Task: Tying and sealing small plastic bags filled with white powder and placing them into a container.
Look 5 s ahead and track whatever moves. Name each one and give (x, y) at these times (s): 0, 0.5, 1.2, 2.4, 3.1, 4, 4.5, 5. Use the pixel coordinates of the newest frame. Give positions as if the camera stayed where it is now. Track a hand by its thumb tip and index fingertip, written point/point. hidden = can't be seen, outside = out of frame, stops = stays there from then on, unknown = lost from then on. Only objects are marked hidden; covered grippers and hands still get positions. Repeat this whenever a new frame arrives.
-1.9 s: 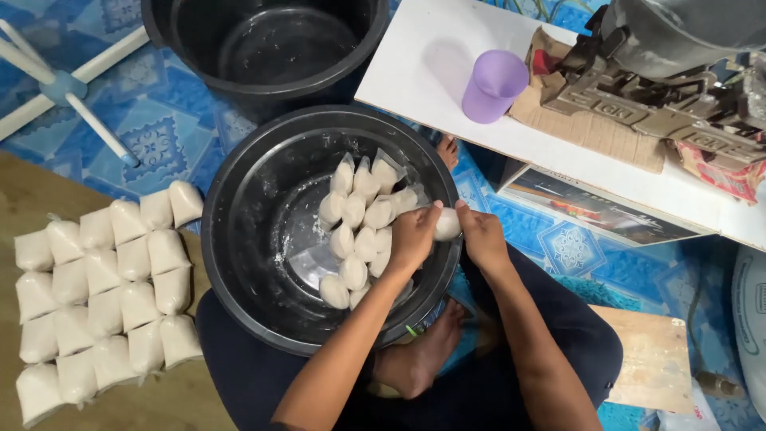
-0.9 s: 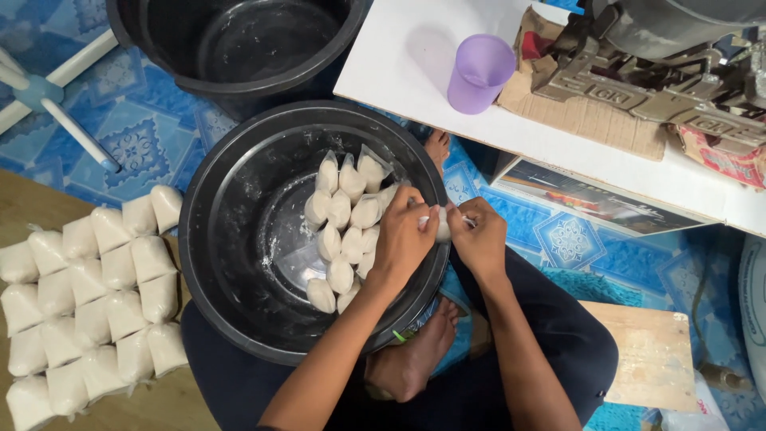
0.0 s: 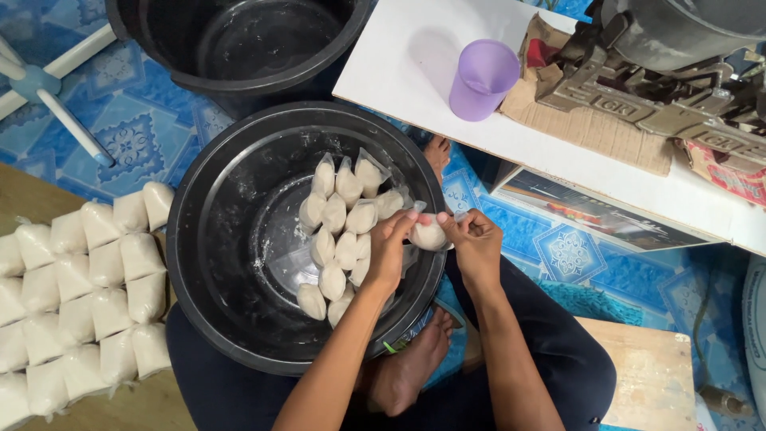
left hand: (415, 212)/(428, 221) (421, 222)/(427, 206) (415, 217)/(391, 201) (430, 223)/(426, 220) (432, 225)/(429, 210) (425, 226)/(431, 214) (428, 222)/(435, 218) (428, 216)/(426, 221)
right hand: (440, 211)/(461, 235) (438, 216)/(455, 231) (447, 219)/(458, 202) (427, 217)/(431, 210) (426, 219)/(427, 212) (433, 233)/(433, 228) (430, 233)/(431, 234) (436, 224)/(439, 228)

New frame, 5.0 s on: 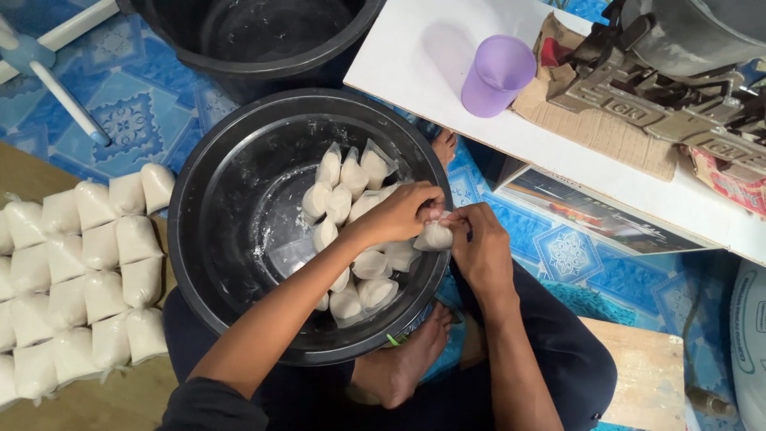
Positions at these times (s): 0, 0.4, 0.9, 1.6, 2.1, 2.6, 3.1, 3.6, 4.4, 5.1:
small plastic bag of white powder: (434, 235) (438, 232) (435, 234) (433, 236) (434, 232) (434, 236) (458, 234) (454, 233) (458, 231) (451, 228)
left hand: (440, 211)/(437, 216) (428, 215)/(431, 216) (435, 220)/(440, 200) (441, 215)/(436, 216) (429, 209)/(422, 214) (436, 210)/(426, 214) (469, 226)/(461, 222) (459, 222)/(451, 219) (464, 217)/(464, 219) (452, 215)/(454, 193)
right hand: (447, 219)/(451, 223) (445, 227)/(452, 234) (448, 233)/(454, 237) (440, 225)/(452, 248) (443, 224)/(450, 250) (455, 223)/(457, 242) (469, 209)/(467, 233) (458, 219)/(455, 214) (465, 214)/(465, 210) (459, 212)/(457, 205)

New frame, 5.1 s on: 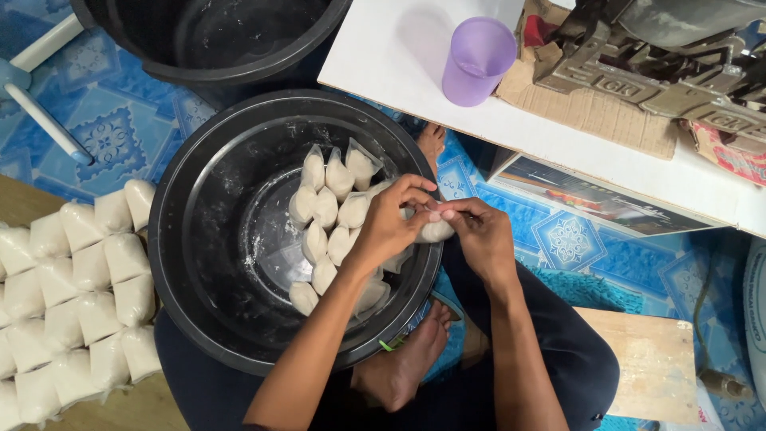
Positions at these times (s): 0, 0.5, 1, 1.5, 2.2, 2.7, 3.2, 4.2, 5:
small plastic bag of white powder: (436, 227) (440, 225) (444, 228) (436, 230) (430, 230) (431, 224) (425, 229) (433, 222) (397, 213)
left hand: (435, 214)/(436, 191) (437, 214)/(439, 187) (442, 217)/(442, 190) (439, 211)/(447, 207) (435, 205)/(429, 210) (424, 204)/(421, 209) (442, 210)/(436, 202) (432, 197)/(426, 201) (412, 240)/(386, 180)
right hand: (443, 210)/(441, 203) (454, 202)/(444, 205) (448, 214)/(447, 209) (441, 221)/(446, 214) (446, 220)/(452, 221) (449, 229)/(445, 232) (444, 218)/(450, 228) (448, 211)/(455, 232) (458, 209)/(422, 205)

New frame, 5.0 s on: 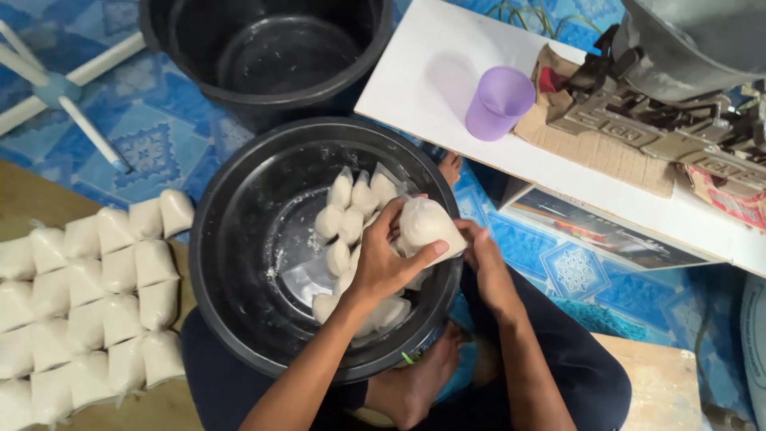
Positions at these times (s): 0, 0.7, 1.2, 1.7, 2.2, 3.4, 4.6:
small plastic bag of white powder: (430, 229) (297, 234) (197, 261) (184, 264) (237, 259) (217, 213) (324, 238)
left hand: (450, 250)/(425, 198) (263, 282)/(265, 183) (82, 347)/(143, 215) (66, 369)/(132, 200) (157, 377)/(183, 208) (309, 335)/(301, 321) (300, 338)/(301, 325)
right hand: (484, 228)/(447, 225) (327, 294)/(332, 291) (297, 298)/(309, 293) (304, 292)/(309, 284) (333, 287)/(341, 261) (203, 228)/(230, 136) (324, 257)/(306, 222)

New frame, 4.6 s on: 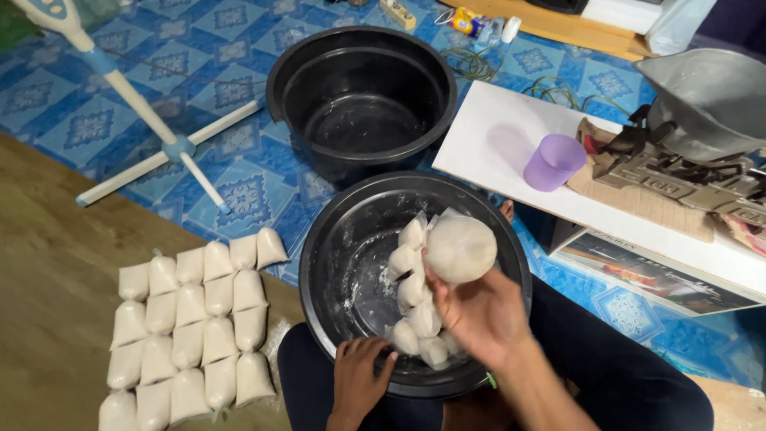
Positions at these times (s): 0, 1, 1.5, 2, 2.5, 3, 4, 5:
small plastic bag of white powder: (460, 248) (300, 354) (275, 346) (290, 290) (292, 276) (302, 281) (282, 278) (279, 275)
left hand: (395, 352)/(392, 343) outside outside outside stops
right hand: (467, 259)/(438, 239) (303, 329)/(294, 341) (253, 335)/(269, 325) (268, 281)/(284, 275) (281, 262)/(298, 255) (294, 274)/(302, 273) (273, 275)/(270, 270) (251, 279)/(263, 257)

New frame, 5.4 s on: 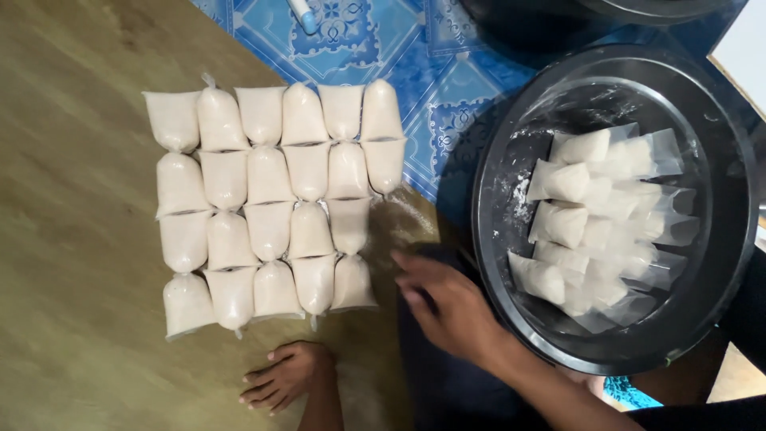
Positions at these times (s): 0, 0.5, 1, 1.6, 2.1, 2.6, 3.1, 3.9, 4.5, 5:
small plastic bag of white powder: (537, 278) (537, 278) (537, 278) (537, 278) (537, 278) (537, 278) (543, 278) (691, 330) outside outside
left hand: (266, 360)/(242, 381) (263, 359)/(240, 384) (267, 361)/(247, 381) (262, 347)/(243, 377) (413, 342)/(406, 327) (600, 300)/(616, 274) (568, 280)/(566, 278) outside outside outside
right hand: (408, 292)/(400, 281) (550, 350)/(547, 337) (554, 346)/(547, 334) (591, 373)/(584, 359) (690, 377)/(676, 363) (666, 345)/(656, 330) (596, 330)/(603, 301) outside outside outside

